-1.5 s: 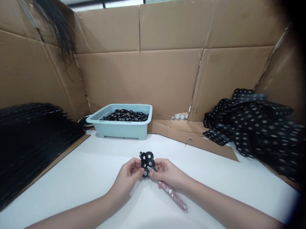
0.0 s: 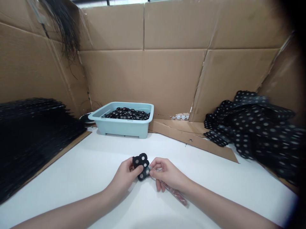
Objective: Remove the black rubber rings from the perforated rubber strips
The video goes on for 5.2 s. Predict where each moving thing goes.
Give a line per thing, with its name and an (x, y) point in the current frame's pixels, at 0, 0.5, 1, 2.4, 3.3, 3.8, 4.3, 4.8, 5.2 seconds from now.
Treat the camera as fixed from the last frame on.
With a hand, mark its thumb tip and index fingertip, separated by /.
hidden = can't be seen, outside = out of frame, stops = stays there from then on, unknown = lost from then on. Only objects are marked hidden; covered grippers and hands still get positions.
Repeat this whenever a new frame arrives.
small black perforated rubber piece: (142, 166) (140, 168) (141, 167) (151, 170) (154, 178) (147, 164) (143, 161) (140, 160) (139, 162)
pink craft knife: (169, 189) (169, 184) hidden (177, 170) (177, 170) (177, 170) (177, 170) (177, 166) (168, 135)
left hand: (146, 165)/(144, 166) (145, 166)/(142, 171) (148, 171)/(146, 172) (153, 177)/(156, 171) (153, 175)/(154, 184) (148, 167)/(147, 163) (144, 163)/(143, 161) (140, 160)/(141, 159) (139, 161)/(136, 153)
right hand: (149, 172)/(151, 170) (148, 172)/(149, 172) (150, 170)/(151, 172) (161, 155)/(163, 164) (166, 150)/(162, 154) unknown

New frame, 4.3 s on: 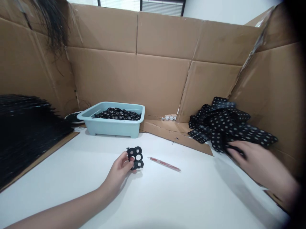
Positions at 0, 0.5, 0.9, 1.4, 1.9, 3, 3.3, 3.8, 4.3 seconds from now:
small black perforated rubber piece: (136, 158) (133, 157) (132, 159) (132, 161) (134, 156) (134, 152) (134, 153) (135, 154) (135, 156)
pink craft knife: (164, 164) (165, 160) (158, 133) (140, 153) (147, 155) (147, 160) (149, 160) (151, 159) (151, 166)
left hand: (136, 160)/(136, 158) (132, 157)/(133, 157) (132, 158)/(128, 152) (128, 157)/(129, 154) (131, 157)/(130, 156) (128, 159)/(131, 159) (131, 156)/(131, 159) (130, 157)/(132, 159) (134, 160)/(135, 162)
right hand: (216, 150)/(214, 146) (175, 162)/(172, 164) (162, 140)/(157, 136) (143, 148)/(138, 156) (147, 149)/(141, 150) (144, 157)/(140, 164) (146, 157)/(143, 165) (147, 158)/(146, 164) (139, 159)/(139, 167)

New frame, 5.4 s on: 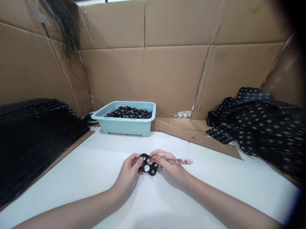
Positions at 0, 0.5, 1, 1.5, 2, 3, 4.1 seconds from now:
small black perforated rubber piece: (149, 164) (147, 163) (146, 158) (149, 165) (147, 171) (143, 163) (150, 165)
pink craft knife: (172, 161) (166, 169) (175, 155) (174, 154) (171, 158) (173, 158) (172, 163)
left hand: (145, 157)/(146, 161) (146, 160)/(148, 163) (144, 160)/(141, 155) (147, 159)/(142, 160) (148, 159)/(147, 160) (140, 153)/(139, 151) (147, 158)/(146, 161)
right hand: (155, 157)/(151, 165) (152, 159)/(152, 166) (158, 154)/(154, 157) (159, 155)/(153, 155) (157, 159)/(151, 160) (157, 153)/(152, 157) (155, 158)/(157, 168)

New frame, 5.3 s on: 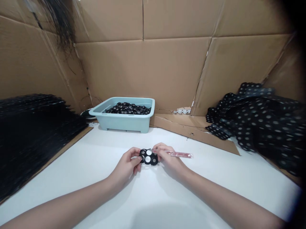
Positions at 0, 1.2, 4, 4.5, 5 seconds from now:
small black perforated rubber piece: (149, 157) (148, 166) hidden (153, 170) (157, 160)
black rubber ring: hidden hidden (111, 133) (187, 154) outside
left hand: (145, 158)/(144, 156) (144, 154)/(144, 156) (120, 139)/(118, 142) (268, 127)/(287, 112) (156, 164)/(160, 163)
right hand: (157, 149)/(159, 160) (148, 161)/(146, 165) unknown

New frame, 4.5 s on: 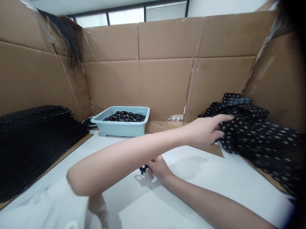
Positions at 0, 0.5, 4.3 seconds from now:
small black perforated rubber piece: (144, 169) (146, 158) hidden
black rubber ring: (165, 151) (257, 175) (257, 175)
left hand: (218, 130)/(231, 120) (144, 162)/(148, 161) unknown

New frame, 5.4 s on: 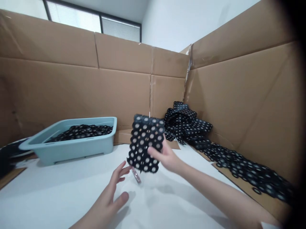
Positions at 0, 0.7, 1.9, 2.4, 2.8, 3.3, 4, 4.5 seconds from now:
long black perforated rubber strip: (146, 144) (124, 174) (120, 171) (122, 170) (120, 171) (118, 183) (119, 183) (120, 190)
left hand: (125, 187)/(125, 165) (98, 184)/(107, 174) (87, 173)/(89, 166) (89, 179)/(91, 165) (85, 181)/(84, 164) (97, 174)/(95, 171) (97, 175)/(96, 175) (101, 176)/(104, 182)
right hand: (150, 148)/(151, 130) (148, 154)/(149, 147) (146, 161)/(148, 156) (147, 161)/(149, 155) (146, 163)/(147, 157) (134, 180)/(133, 177) (135, 176)/(134, 173) (135, 176)/(133, 174)

